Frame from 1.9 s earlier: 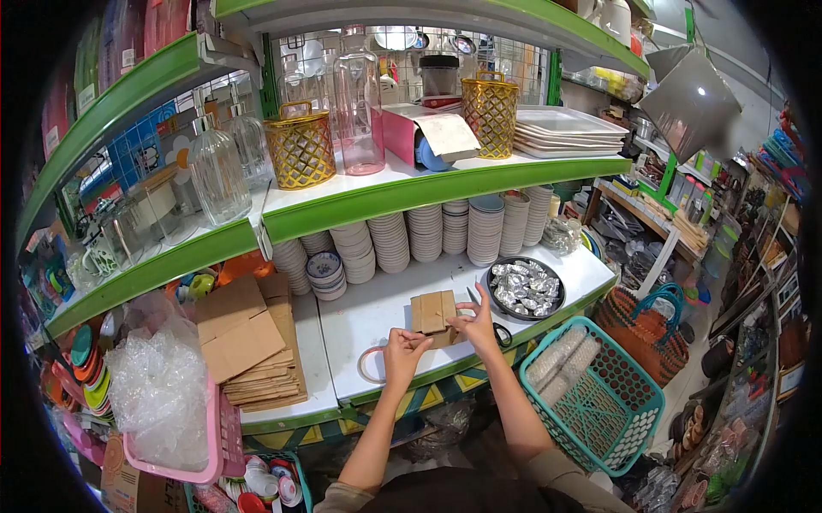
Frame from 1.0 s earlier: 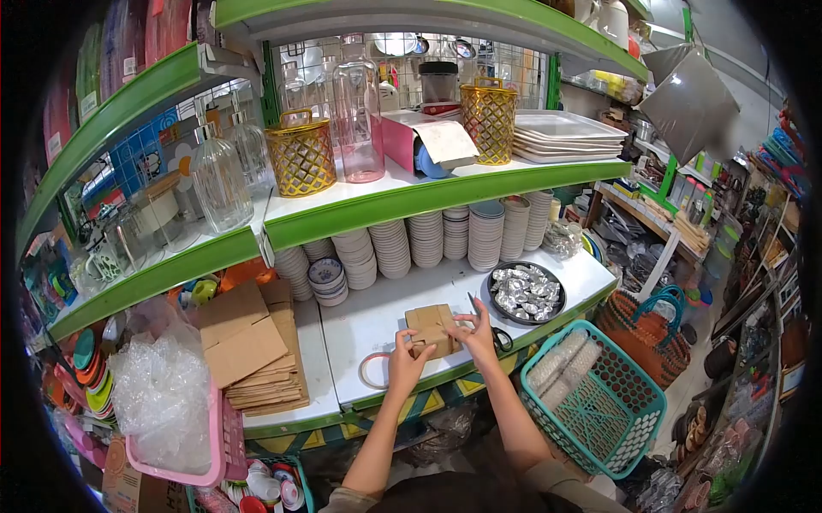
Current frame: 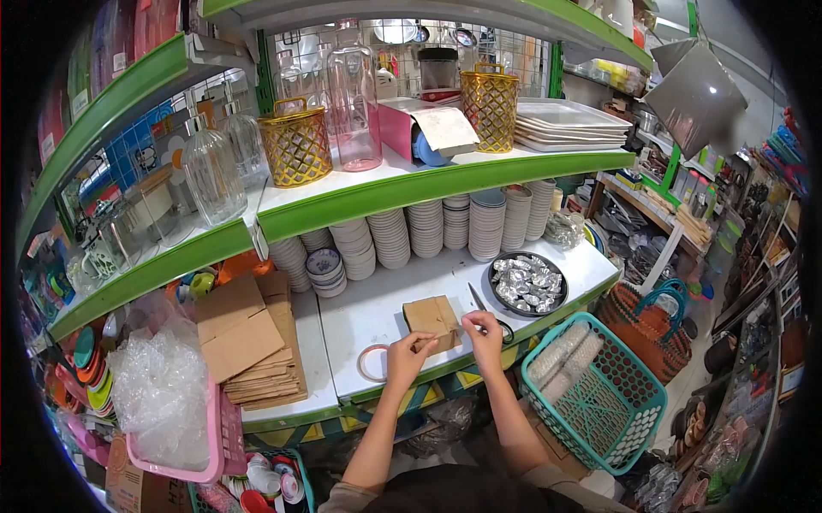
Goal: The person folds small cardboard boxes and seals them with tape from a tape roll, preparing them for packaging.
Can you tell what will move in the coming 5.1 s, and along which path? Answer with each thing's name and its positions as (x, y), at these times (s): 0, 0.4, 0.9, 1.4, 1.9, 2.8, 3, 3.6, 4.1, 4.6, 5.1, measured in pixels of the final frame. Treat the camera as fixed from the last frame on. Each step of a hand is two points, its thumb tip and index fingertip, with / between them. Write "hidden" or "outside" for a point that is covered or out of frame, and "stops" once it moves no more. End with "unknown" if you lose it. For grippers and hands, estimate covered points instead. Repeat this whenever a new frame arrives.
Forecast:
right hand: (462, 321)/(467, 315) (453, 340)/(456, 338) (448, 341)/(452, 338) (449, 339)/(452, 334) (446, 344)/(452, 336) (447, 348)/(459, 333) (449, 348)/(452, 338) (445, 352)/(447, 337) (447, 351)/(443, 332) (451, 354)/(443, 333) (453, 352)/(446, 331)

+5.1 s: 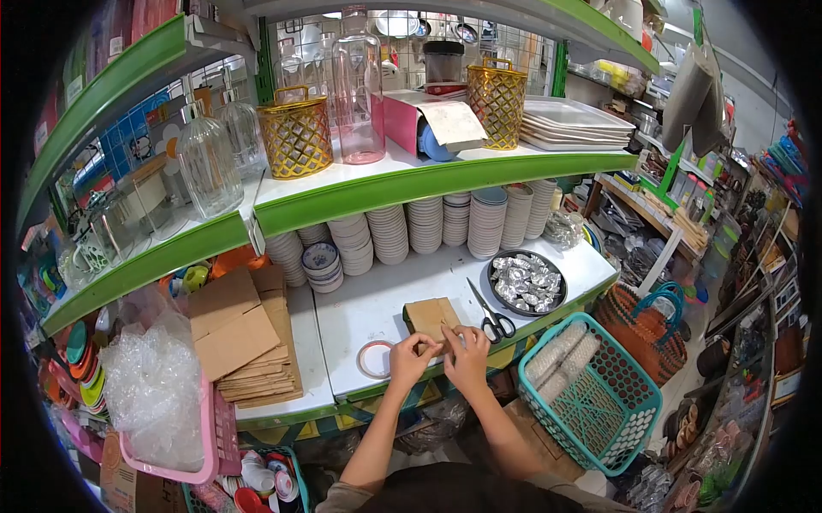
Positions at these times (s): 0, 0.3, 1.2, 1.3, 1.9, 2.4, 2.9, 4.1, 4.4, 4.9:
left hand: (439, 345)/(431, 345) (438, 343)/(429, 345) (437, 344)/(428, 346) (437, 344)/(427, 346) (435, 343)/(426, 344) (435, 343)/(420, 329) (426, 349)/(425, 333) (431, 335)/(403, 306) stops
right hand: (452, 351)/(446, 330) (454, 350)/(447, 332) (453, 353)/(447, 340) (450, 352)/(446, 339) (454, 354)/(446, 339) (467, 338)/(472, 323) (453, 301)/(444, 311) (458, 327)/(457, 302) (457, 328)/(458, 301) (448, 328)/(450, 311)

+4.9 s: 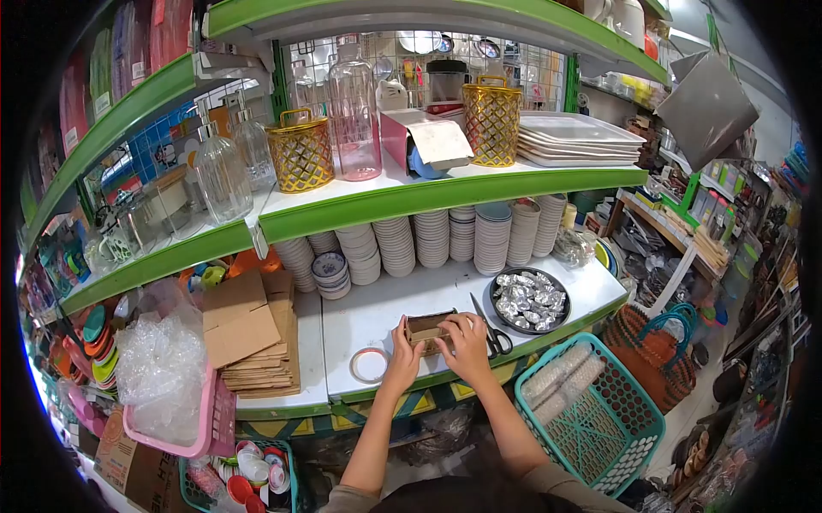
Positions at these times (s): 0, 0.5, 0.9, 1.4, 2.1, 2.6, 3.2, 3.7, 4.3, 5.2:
clear tape roll with red core: (370, 364) (370, 364) (370, 364) (370, 364) (370, 364) (370, 364) (370, 364) (370, 364) (365, 363) (394, 360)
left hand: (422, 343)/(401, 317) (421, 344)/(405, 325) (423, 345)/(415, 325) (422, 343)/(415, 327) (422, 343)/(417, 327) (418, 342)/(415, 327) (423, 347)/(417, 318) (422, 351)/(420, 341) (396, 374)/(385, 356) (409, 371)/(402, 358)
right hand: (440, 340)/(442, 323) (437, 345)/(446, 339) (436, 347)/(447, 340) (438, 334)/(442, 321) (441, 333)/(442, 326) (449, 328)/(454, 315) (444, 340)/(448, 320) (444, 351)/(443, 334) (445, 346)/(443, 332) (415, 367)/(412, 348)

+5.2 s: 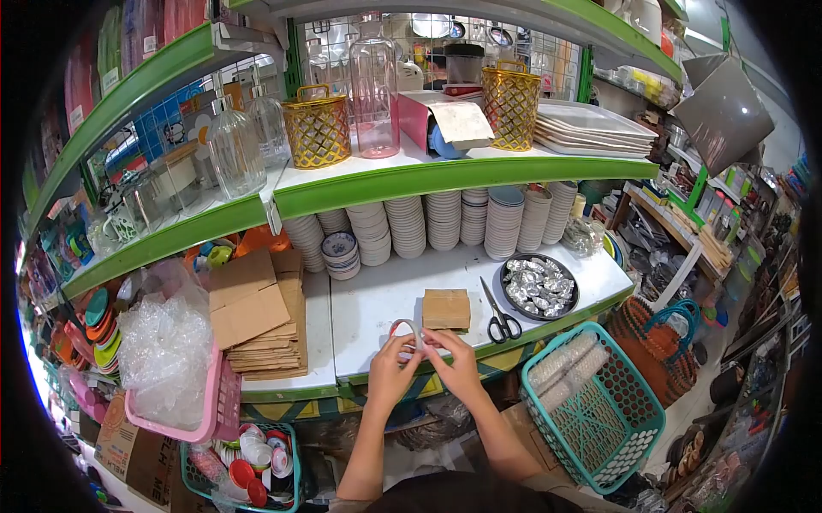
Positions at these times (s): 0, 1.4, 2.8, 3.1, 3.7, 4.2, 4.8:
clear tape roll with red core: (406, 341) (428, 347) stops
left hand: (421, 353)/(414, 339) (437, 369)/(418, 323) (445, 375)/(412, 327) stops
right hand: (427, 349)/(425, 330) (442, 352)/(446, 330) (443, 354)/(447, 332) (438, 357)/(443, 333) (446, 349)/(448, 330) stops

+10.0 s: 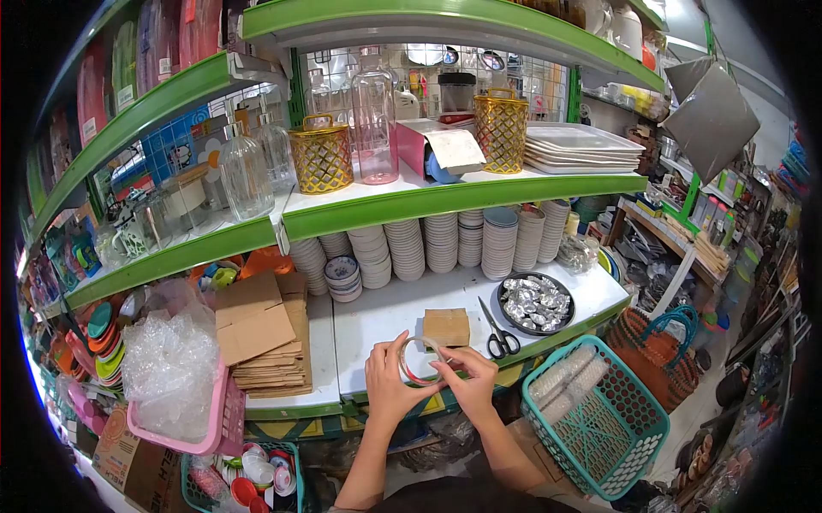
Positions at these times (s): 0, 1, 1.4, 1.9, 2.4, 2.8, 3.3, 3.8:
left hand: (442, 381)/(407, 335) (444, 381)/(417, 342) (447, 382)/(424, 341) (441, 378)/(414, 337) (438, 384)/(410, 339) (445, 390)/(415, 345) stops
right hand: (437, 364)/(442, 348) (444, 363)/(450, 350) (448, 363)/(457, 359) (445, 360)/(447, 351) (444, 366)/(443, 351) (445, 374)/(448, 364) (442, 375)/(450, 363) (444, 378)/(451, 371)

